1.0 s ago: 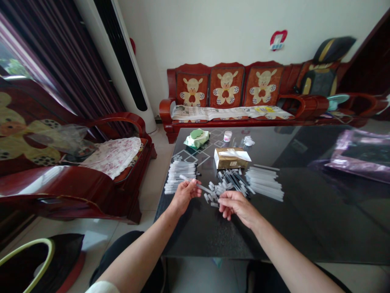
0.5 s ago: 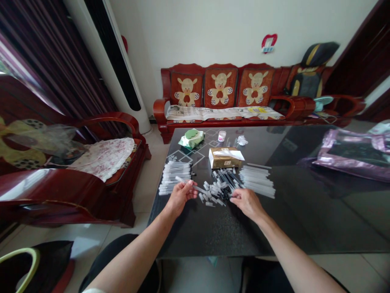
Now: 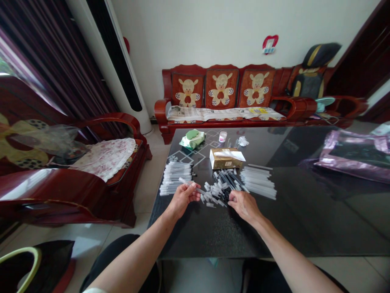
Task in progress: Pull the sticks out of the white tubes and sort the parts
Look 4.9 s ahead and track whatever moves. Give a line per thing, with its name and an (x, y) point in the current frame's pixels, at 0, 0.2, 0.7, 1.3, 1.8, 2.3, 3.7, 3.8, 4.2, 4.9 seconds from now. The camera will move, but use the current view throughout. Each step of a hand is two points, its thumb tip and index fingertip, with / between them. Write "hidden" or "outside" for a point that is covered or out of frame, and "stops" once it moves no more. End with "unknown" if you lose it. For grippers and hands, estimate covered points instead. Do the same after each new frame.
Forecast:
translucent white pen tube: (193, 187) (196, 189) (183, 181) (201, 191) (204, 196) (207, 199) (209, 199) (209, 199) (209, 203) (186, 185)
thin black pen refill stick: (228, 199) (219, 196) (233, 188) hidden hidden hidden hidden hidden hidden hidden
left hand: (195, 184)/(200, 188) (198, 186)/(203, 190) (185, 176)/(188, 178) (208, 193)/(209, 194) (209, 194)/(211, 195) (208, 194)/(203, 205) (207, 194)/(201, 209) (207, 193)/(200, 210) (210, 202)/(207, 210) (192, 180)/(190, 195)
right hand: (231, 201)/(231, 202) (223, 198)/(224, 204) (241, 191)/(242, 197) (214, 200)/(212, 209) (213, 201)/(209, 211) (213, 203)/(211, 215) (214, 203)/(217, 210) (214, 204)/(216, 209) (215, 205)/(215, 217) (227, 196)/(227, 201)

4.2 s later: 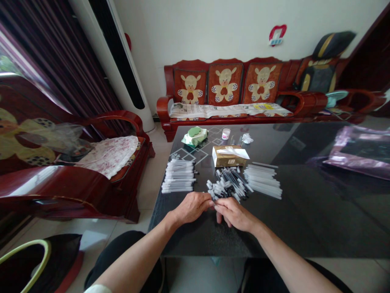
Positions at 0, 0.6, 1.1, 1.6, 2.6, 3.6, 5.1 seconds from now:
translucent white pen tube: (211, 202) (188, 183) hidden hidden hidden hidden hidden
translucent white pen tube: hidden hidden hidden hidden hidden (187, 193) (195, 185)
left hand: (212, 201)/(209, 209) (194, 179)/(191, 193) (206, 195)/(206, 195) (205, 197)/(207, 196) (184, 187)/(186, 187) (196, 194)/(197, 193) (200, 183)/(203, 188)
right hand: (217, 204)/(217, 216) (230, 195)/(230, 200) (256, 177)/(252, 176) (256, 180)/(253, 180) (230, 191)/(225, 190) (227, 192)/(224, 193) (216, 197)/(213, 207)

